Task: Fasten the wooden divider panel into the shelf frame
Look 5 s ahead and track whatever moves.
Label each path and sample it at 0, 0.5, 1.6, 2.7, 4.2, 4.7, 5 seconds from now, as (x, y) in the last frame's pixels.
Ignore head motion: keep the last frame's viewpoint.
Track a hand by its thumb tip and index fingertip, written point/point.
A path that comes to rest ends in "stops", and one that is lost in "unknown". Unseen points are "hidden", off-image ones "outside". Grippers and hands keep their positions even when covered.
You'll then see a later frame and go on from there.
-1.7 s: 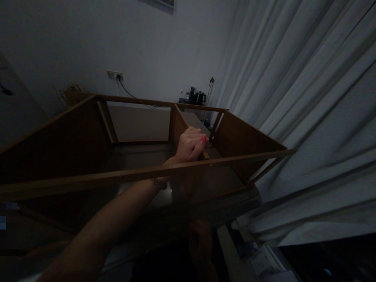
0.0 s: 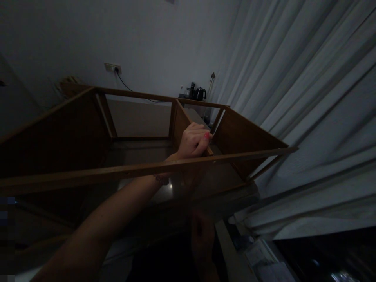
right hand: (195, 219)/(193, 215) (192, 227)/(189, 218) (194, 220)/(197, 215) (198, 215)/(198, 209) (195, 218)/(192, 231) (198, 217)/(194, 237) (196, 217)/(193, 233)

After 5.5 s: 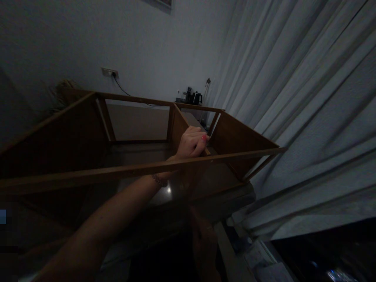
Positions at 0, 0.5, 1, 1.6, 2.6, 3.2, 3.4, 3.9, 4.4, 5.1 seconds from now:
right hand: (194, 223)/(191, 210) (196, 216)/(188, 215) (193, 223)/(190, 219) (193, 220)/(190, 224) (198, 219)/(197, 212) (197, 220)/(200, 212) (196, 221)/(193, 217) (193, 222)/(189, 221) (193, 220)/(194, 217) (196, 221)/(195, 219)

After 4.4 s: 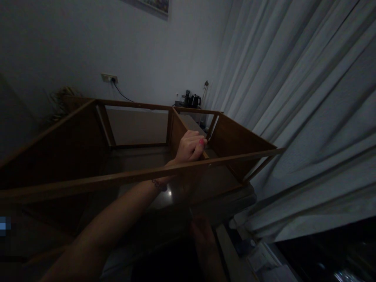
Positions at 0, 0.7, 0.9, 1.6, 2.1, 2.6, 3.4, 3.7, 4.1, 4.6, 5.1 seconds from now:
small metal hex key: (191, 212) (192, 213) (192, 213) (194, 217) (193, 216) (191, 216) (191, 213) (192, 215) (194, 216) stops
right hand: (193, 224)/(194, 220) (196, 224)/(195, 223) (196, 224)/(194, 225) (200, 225)/(198, 223) (197, 225)/(198, 219) (194, 233)/(187, 224) (191, 225)/(192, 213) (198, 229)/(193, 217) (198, 227)/(197, 216) (202, 221)/(195, 226) (200, 227)/(197, 221)

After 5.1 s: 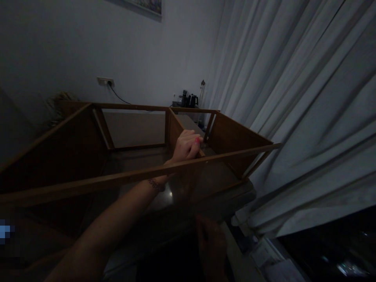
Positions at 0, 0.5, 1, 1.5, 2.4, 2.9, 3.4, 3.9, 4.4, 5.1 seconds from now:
right hand: (200, 225)/(197, 218) (199, 219)/(197, 217) (197, 227)/(190, 221) (197, 223)/(192, 224) (196, 222)/(197, 215) (200, 219)/(195, 225) (200, 223)/(197, 219) (201, 220)/(198, 216) (199, 218)/(197, 215) (198, 220)/(195, 217)

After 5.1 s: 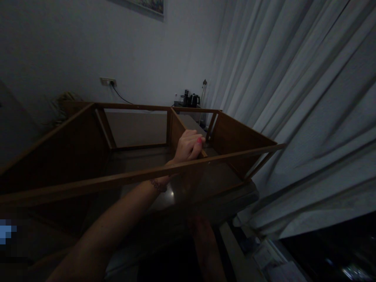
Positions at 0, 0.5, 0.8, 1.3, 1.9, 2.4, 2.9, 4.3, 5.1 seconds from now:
right hand: (200, 221)/(197, 218) (200, 228)/(195, 220) (201, 224)/(200, 217) (200, 222)/(198, 229) (200, 219)/(199, 233) (200, 227)/(198, 218) (202, 220)/(196, 221) (197, 226)/(191, 223) (197, 227)/(190, 222)

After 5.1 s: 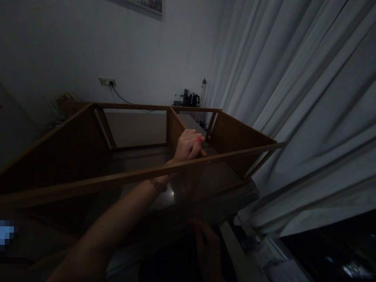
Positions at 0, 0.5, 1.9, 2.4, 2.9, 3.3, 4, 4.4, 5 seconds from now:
right hand: (197, 226)/(190, 221) (197, 224)/(190, 224) (200, 229)/(197, 223) (199, 221)/(197, 222) (204, 219)/(201, 229) (201, 226)/(199, 219) (206, 218)/(199, 218) (196, 231)/(187, 226) (202, 222)/(193, 221)

